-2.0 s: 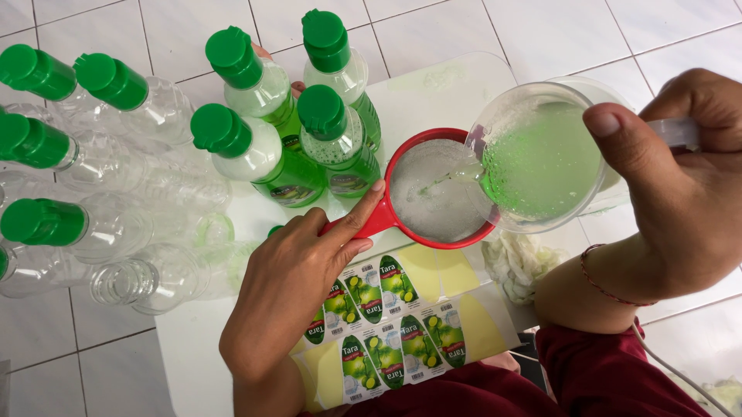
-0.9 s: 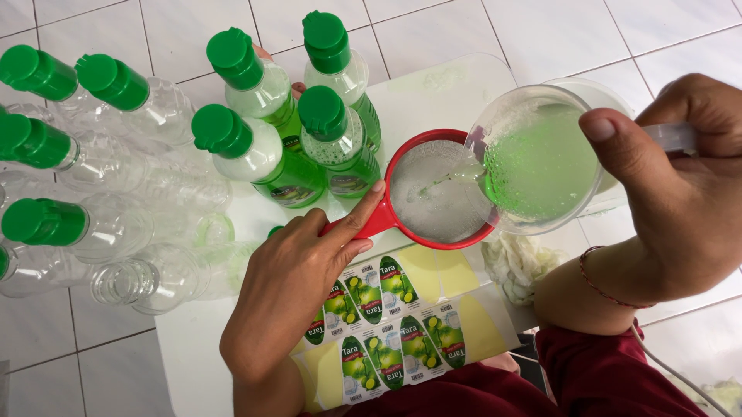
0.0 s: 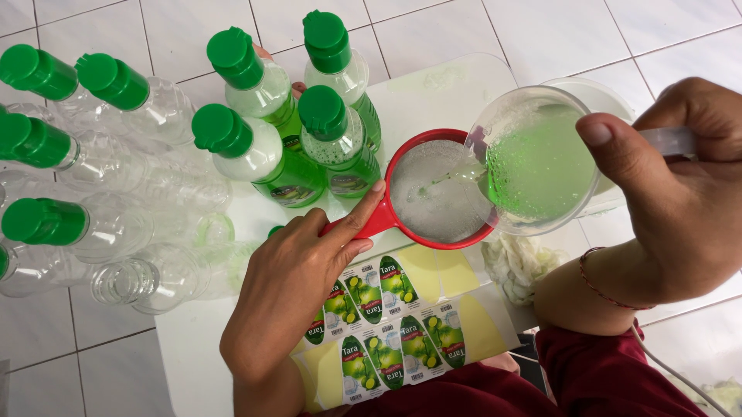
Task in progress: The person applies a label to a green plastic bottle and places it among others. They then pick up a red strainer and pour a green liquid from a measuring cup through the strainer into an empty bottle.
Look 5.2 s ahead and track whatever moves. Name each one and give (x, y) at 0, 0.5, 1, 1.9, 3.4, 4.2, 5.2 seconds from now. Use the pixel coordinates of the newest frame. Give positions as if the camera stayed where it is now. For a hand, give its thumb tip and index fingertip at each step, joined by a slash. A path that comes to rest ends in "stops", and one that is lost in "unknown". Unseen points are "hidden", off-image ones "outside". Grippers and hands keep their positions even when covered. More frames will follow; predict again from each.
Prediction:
right hand: (587, 123)/(634, 160) (589, 123)/(633, 160) (588, 127)/(631, 161) (590, 130)/(634, 168) (585, 137)/(632, 174) stops

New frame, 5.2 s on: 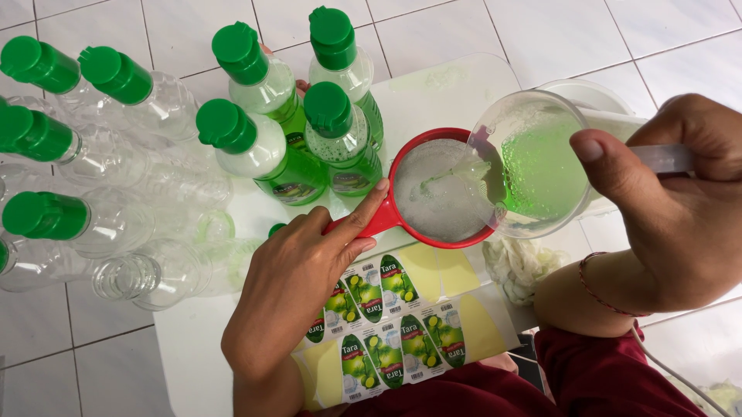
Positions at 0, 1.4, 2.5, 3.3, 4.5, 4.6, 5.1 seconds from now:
left hand: (367, 247)/(381, 185) (365, 247)/(381, 186) (367, 247)/(380, 185) (358, 230)/(381, 184) (360, 243)/(379, 185) stops
right hand: (584, 139)/(631, 177) (577, 144)/(629, 179) (573, 149)/(624, 185) (572, 149)/(621, 187) (570, 148)/(619, 186) (569, 148)/(619, 187) (567, 151)/(613, 187)

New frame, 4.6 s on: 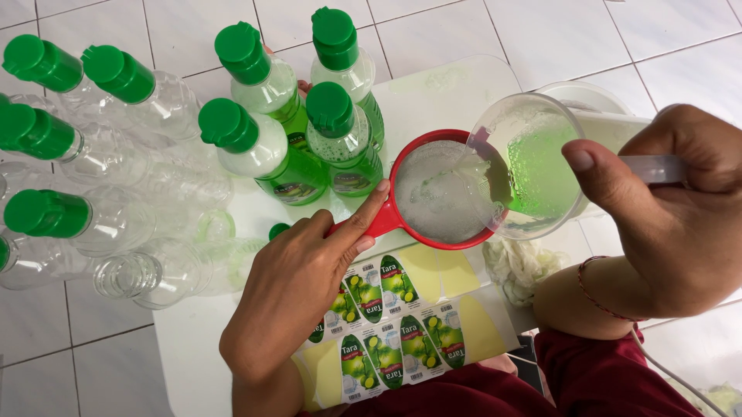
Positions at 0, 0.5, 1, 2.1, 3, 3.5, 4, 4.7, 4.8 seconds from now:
right hand: (574, 153)/(623, 192) (572, 156)/(617, 193) (566, 158)/(615, 194) (563, 163)/(615, 196) (560, 168)/(616, 204) (556, 170)/(618, 205) stops

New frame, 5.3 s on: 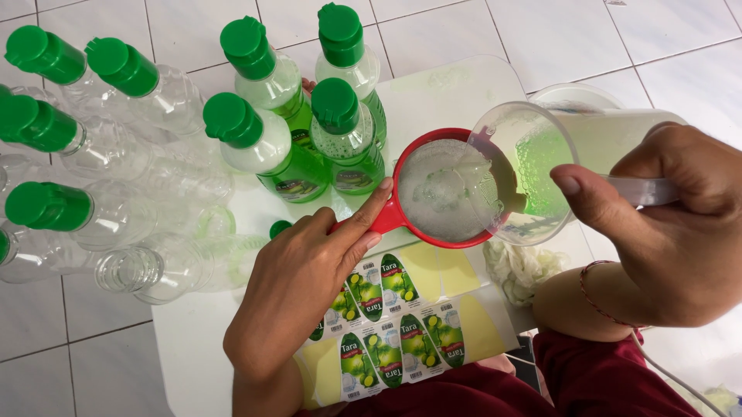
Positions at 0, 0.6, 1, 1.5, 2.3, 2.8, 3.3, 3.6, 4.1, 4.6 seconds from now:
right hand: (558, 176)/(622, 214) (556, 180)/(621, 215) (553, 182)/(616, 214) (548, 187)/(617, 219) (547, 191)/(609, 221) (544, 191)/(606, 223) (540, 198)/(605, 225) (539, 201)/(603, 224) (535, 208)/(602, 224) (530, 208)/(597, 225)

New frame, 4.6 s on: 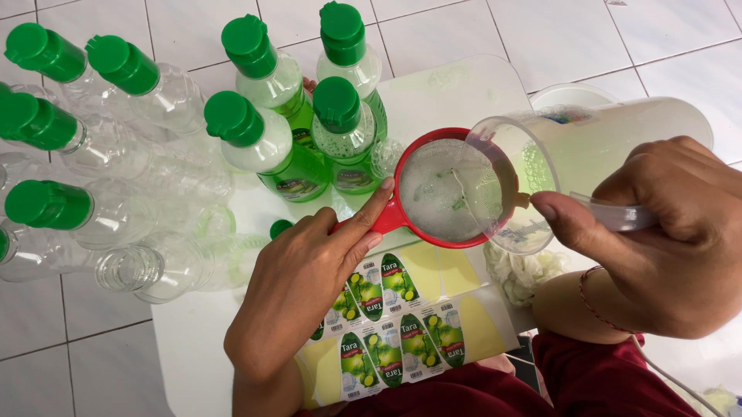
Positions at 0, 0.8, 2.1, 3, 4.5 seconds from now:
red plastic strainer: (448, 190) (447, 190) (446, 190) (446, 191) (467, 167)
clear plastic measuring jug: (582, 166) (583, 164) (583, 160) (579, 155) (641, 66)
left hand: (372, 239)/(385, 184) (373, 239)/(385, 184) (372, 240)/(384, 183) (375, 243)/(379, 185) (378, 252)/(365, 200)
right hand: (532, 209)/(600, 226) (527, 210)/(591, 224) (513, 217)/(581, 232) (503, 214)/(571, 234) outside/(736, 105)

